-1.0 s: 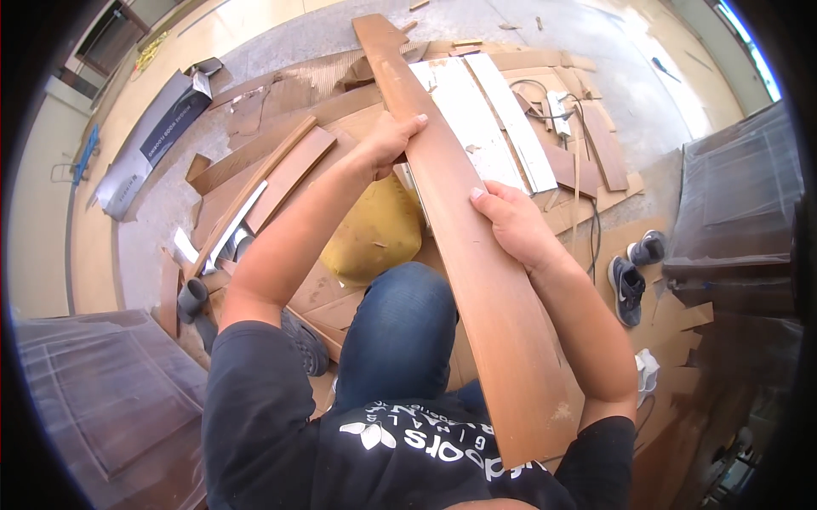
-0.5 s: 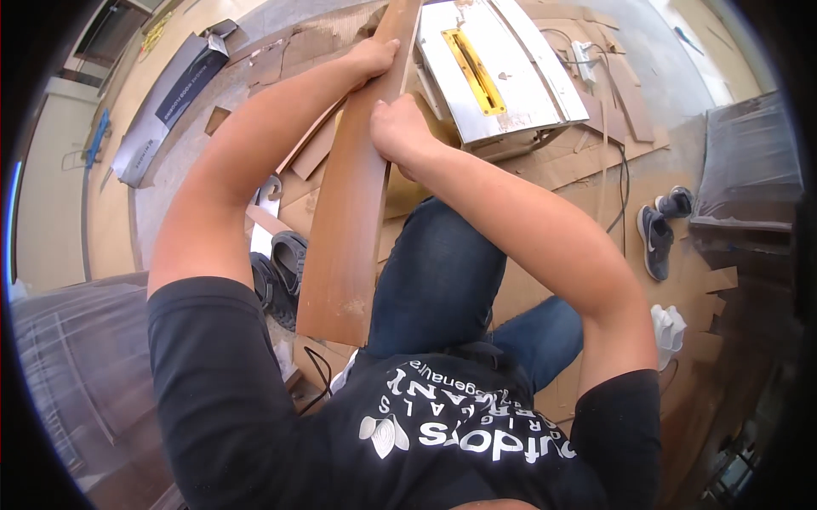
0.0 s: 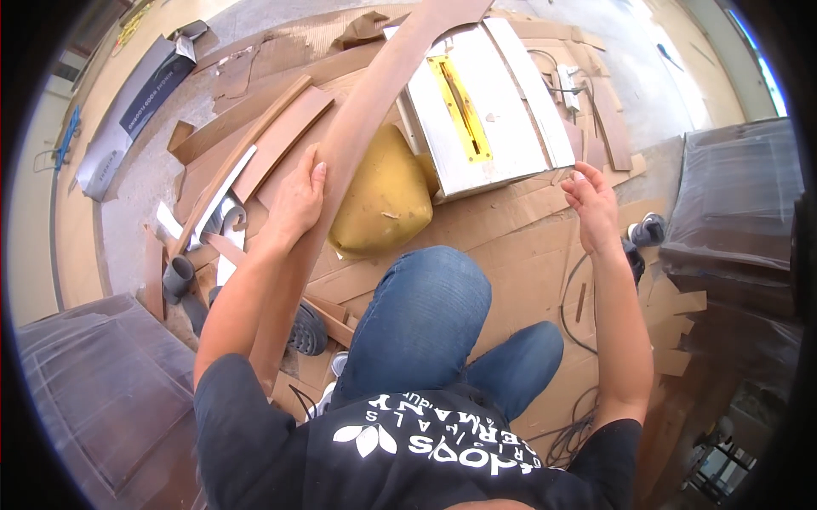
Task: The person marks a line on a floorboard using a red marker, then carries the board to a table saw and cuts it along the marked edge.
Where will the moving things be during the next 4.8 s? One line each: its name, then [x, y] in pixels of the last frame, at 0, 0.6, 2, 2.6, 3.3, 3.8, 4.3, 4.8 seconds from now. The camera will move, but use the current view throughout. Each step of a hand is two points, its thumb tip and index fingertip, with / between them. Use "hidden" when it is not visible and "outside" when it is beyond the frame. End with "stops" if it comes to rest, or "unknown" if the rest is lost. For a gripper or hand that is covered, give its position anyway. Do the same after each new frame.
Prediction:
long brown notched floorboard: [347, 138] [378, 119] [399, 100] [403, 102] [406, 103] [400, 105] [398, 104] [386, 122]
left hand: [324, 165]/[313, 149] [299, 200]/[298, 184] [393, 122]/[394, 82] [397, 127]/[396, 85] [396, 134]/[395, 89] [391, 140]/[390, 94] [386, 143]/[386, 97] unknown
right hand: [574, 173]/[571, 162] [536, 38]/[542, 52] [536, 41]/[532, 42] [538, 44]/[536, 45] [542, 46]/[539, 49] [538, 48]/[538, 50] stops

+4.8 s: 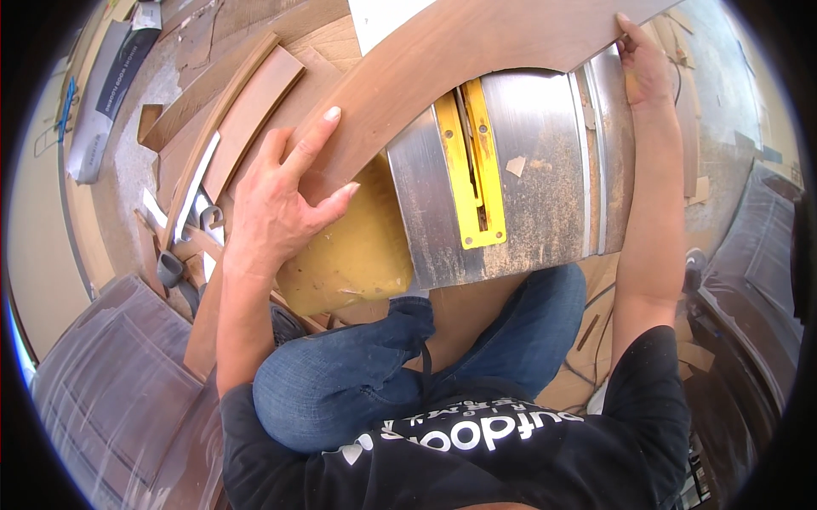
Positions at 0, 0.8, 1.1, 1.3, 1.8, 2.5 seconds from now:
right hand: [622, 20]/[619, 22] [621, 18]/[613, 11] [624, 19]/[613, 9] stops

